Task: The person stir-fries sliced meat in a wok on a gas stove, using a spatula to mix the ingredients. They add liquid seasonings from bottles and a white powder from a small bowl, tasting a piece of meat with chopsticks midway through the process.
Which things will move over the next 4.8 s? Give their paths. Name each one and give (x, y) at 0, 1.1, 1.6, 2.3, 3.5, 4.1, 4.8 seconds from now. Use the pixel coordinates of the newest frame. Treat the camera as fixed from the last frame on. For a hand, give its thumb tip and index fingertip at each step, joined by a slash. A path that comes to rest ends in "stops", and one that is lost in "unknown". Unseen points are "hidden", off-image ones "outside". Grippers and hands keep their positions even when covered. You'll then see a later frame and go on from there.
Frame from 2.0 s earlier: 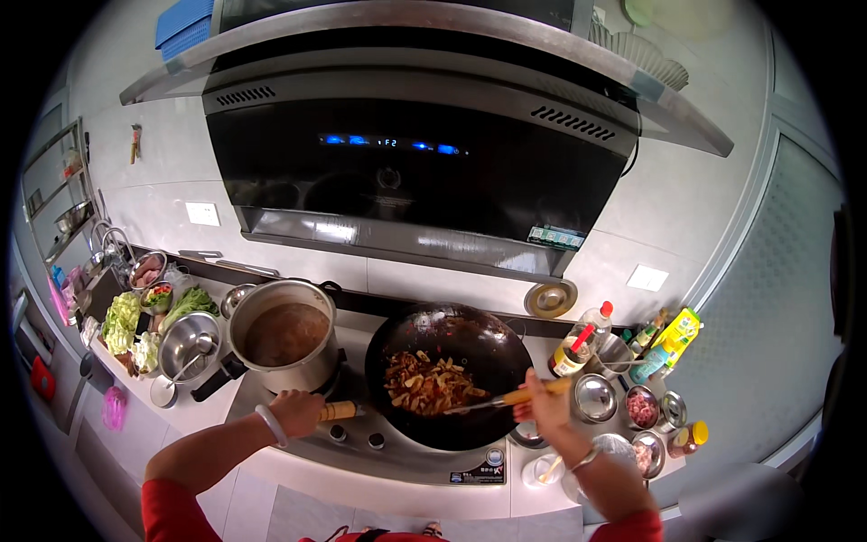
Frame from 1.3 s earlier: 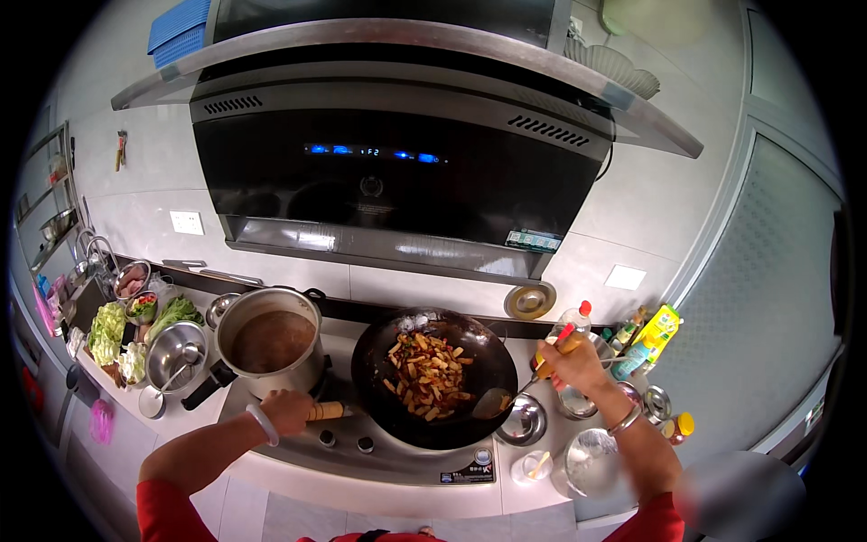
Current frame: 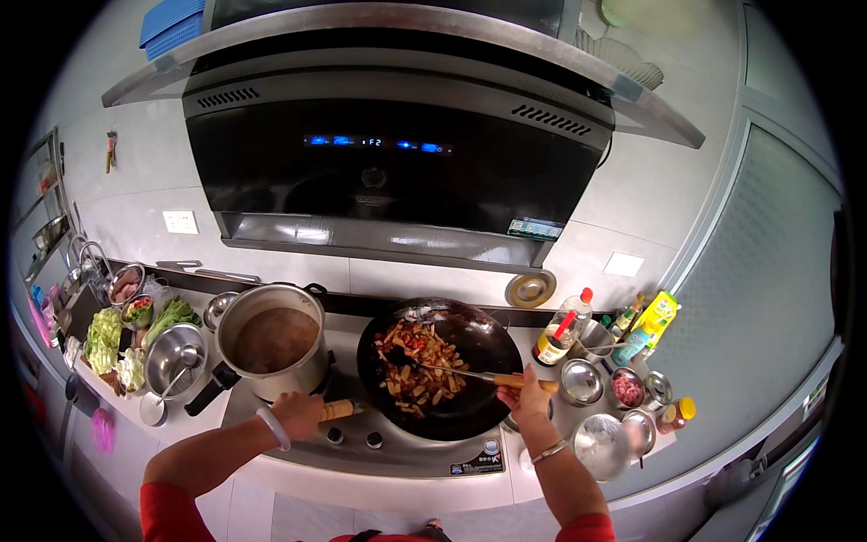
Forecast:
metal spatula with wooden handle: (481, 375) (482, 334) (526, 364) (499, 371) (511, 351) (537, 372) (541, 372)
left hand: (309, 421)/(311, 413) (306, 411)/(305, 405) (311, 421)/(309, 415) (313, 418)/(309, 415) (384, 451)/(365, 435) (368, 430)/(366, 447) (366, 429)/(364, 436)
right hand: (531, 363)/(514, 375) (496, 352)/(497, 342) (544, 312)/(557, 324) (551, 352)/(534, 367) (545, 368)/(545, 359) (561, 391)/(560, 384) (553, 394)/(555, 384)

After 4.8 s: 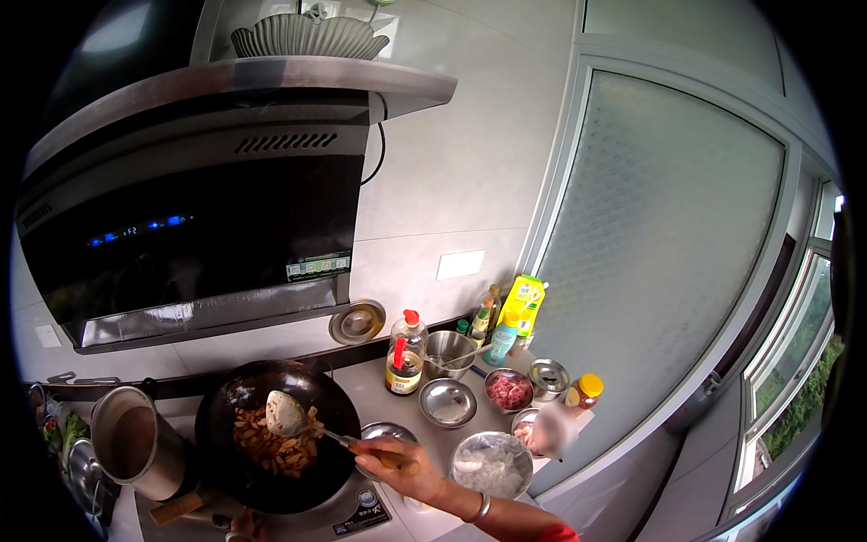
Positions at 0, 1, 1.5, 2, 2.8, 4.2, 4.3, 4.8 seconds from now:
metal spatula with wooden handle: (336, 438) (297, 437) (295, 433) (297, 436) (291, 462) (279, 413) (286, 398) (314, 431)
black wok with wooden handle: (278, 435) (278, 435) (278, 435) (278, 435) (278, 435) (258, 447) stops
left hand: (252, 507)/(256, 513) (243, 510)/(252, 520) (251, 510)/(259, 522) (250, 510)/(257, 520) (250, 509)/(261, 523) (162, 522)/(151, 514) (160, 517)/(158, 514) (176, 515)/(172, 517)
right hand: (359, 460)/(360, 445) (308, 472)/(298, 453) (322, 478)/(315, 463) (326, 479)/(318, 468) (326, 507)/(316, 495) (295, 443)/(292, 431) (292, 399)/(298, 395) (340, 424)/(337, 423)

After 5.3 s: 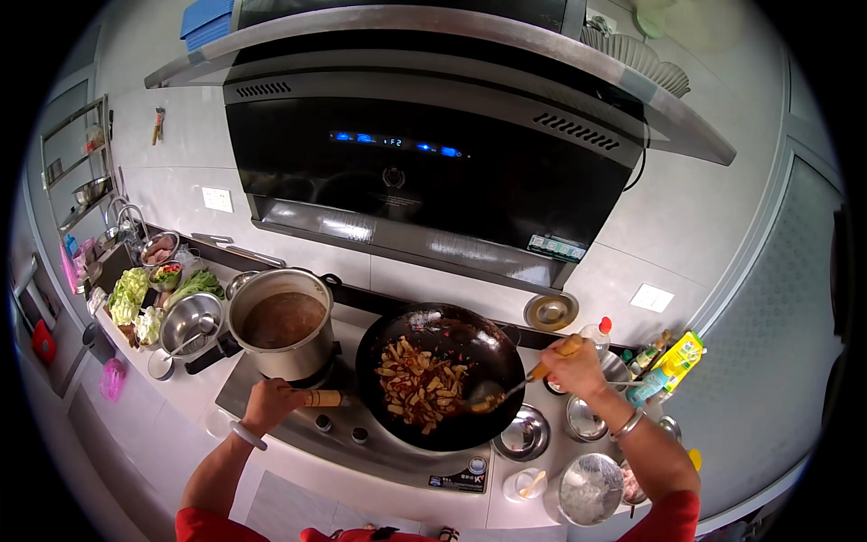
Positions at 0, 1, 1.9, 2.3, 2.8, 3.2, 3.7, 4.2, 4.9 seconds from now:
metal spatula with wooden handle: (522, 385) (519, 363) (478, 405) (484, 389) (524, 368) (482, 346) (487, 372) (461, 417) (460, 418)
left hand: (303, 399)/(292, 394) (305, 403)/(293, 401) (307, 403)/(294, 399) (307, 403)/(294, 398) (304, 403)/(291, 398) (303, 403)/(290, 400) (290, 413)/(277, 396) (364, 441)/(355, 423) (350, 436)/(329, 432)
right hand: (548, 353)/(547, 359) (537, 351)/(537, 355) (518, 390)/(511, 396) (543, 394)/(532, 398) (543, 351)/(543, 356) (493, 375)/(490, 369) (508, 415)/(503, 409) (474, 460)/(463, 448) (628, 436)/(630, 427)

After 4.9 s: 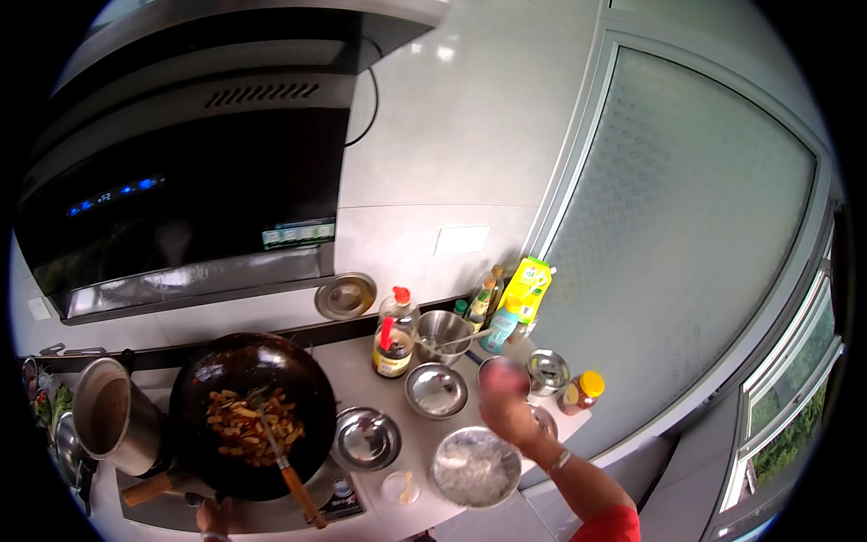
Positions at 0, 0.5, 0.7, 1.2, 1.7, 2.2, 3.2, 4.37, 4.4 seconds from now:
metal spatula with wooden handle: (280, 458) (280, 458) (280, 458) (280, 458) (280, 458) (280, 458) (281, 461) (313, 445) (314, 445)
large dark soy sauce bottle with gold cap: (493, 301) (493, 295) (489, 295) (496, 279) (527, 230) (339, 516) outside outside outside
left hand: (228, 501)/(212, 504) outside outside outside (468, 443)/(459, 428) (405, 493)/(387, 489) outside (223, 513)/(222, 533) (224, 513)/(223, 533)
right hand: (483, 406)/(482, 395) (489, 277)/(499, 265) (481, 279)/(489, 272) (497, 257)/(504, 256) (536, 183)/(546, 183) (311, 439)/(357, 410) (261, 486)/(266, 475) (377, 427)/(365, 432) (379, 428)/(366, 434)

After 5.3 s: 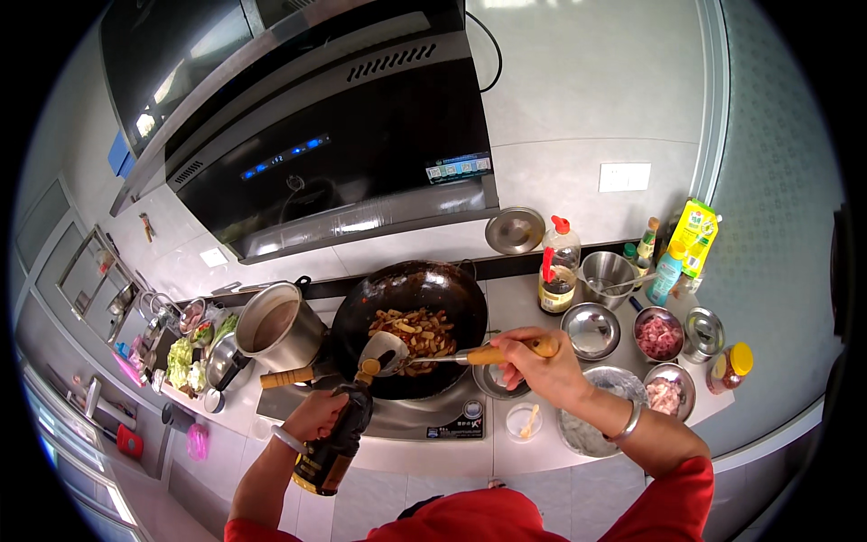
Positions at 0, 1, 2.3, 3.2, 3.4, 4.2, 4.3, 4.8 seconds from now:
metal spatula with wooden handle: (454, 358) (460, 355) (457, 337) (460, 316) (458, 310) (421, 360) (427, 368) (427, 368)
large dark soy sauce bottle with gold cap: (335, 434) (335, 427) (328, 426) (325, 422) (326, 421) (335, 425) (344, 426) (501, 417)
left hand: (349, 394)/(341, 406) (351, 393)/(350, 402) (342, 391)/(343, 396) (342, 385)/(337, 396) (343, 383)/(338, 396) (321, 403)/(323, 419) (335, 408)/(337, 422) (503, 383)/(495, 402)
right hand: (504, 342)/(495, 346) (508, 340)/(499, 344) (483, 352)/(478, 343) (474, 331)/(475, 321) (466, 335)/(463, 323) (415, 372)/(408, 356) (379, 357)/(368, 321) (552, 316)/(528, 271)

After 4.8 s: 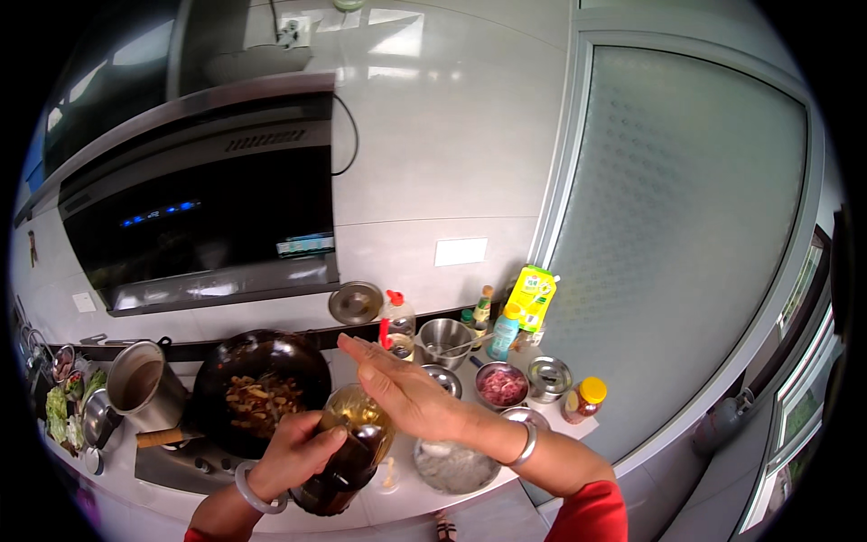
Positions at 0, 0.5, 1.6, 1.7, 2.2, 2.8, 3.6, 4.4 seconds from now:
metal spatula with wooden handle: (282, 428) (282, 428) (282, 428) (282, 428) (282, 428) (278, 424) (311, 388) (301, 392)
large dark soy sauce bottle with gold cap: (343, 454) (517, 262) (496, 293) (495, 297) (494, 300) hidden hidden hidden
left hand: (340, 428)/(338, 445) (511, 257)/(507, 262) (317, 375)/(297, 361) (304, 386)/(281, 372) (255, 431)/(233, 407) (156, 457)/(147, 432) (163, 447)/(166, 445) (170, 454)/(171, 449)
right hand: (365, 371)/(351, 339) (519, 221)/(527, 220) (496, 272)/(499, 265) (494, 281)/(497, 274) (501, 285)/(501, 269) (300, 467)/(291, 464) (306, 368)/(313, 370) (295, 356)/(304, 363)

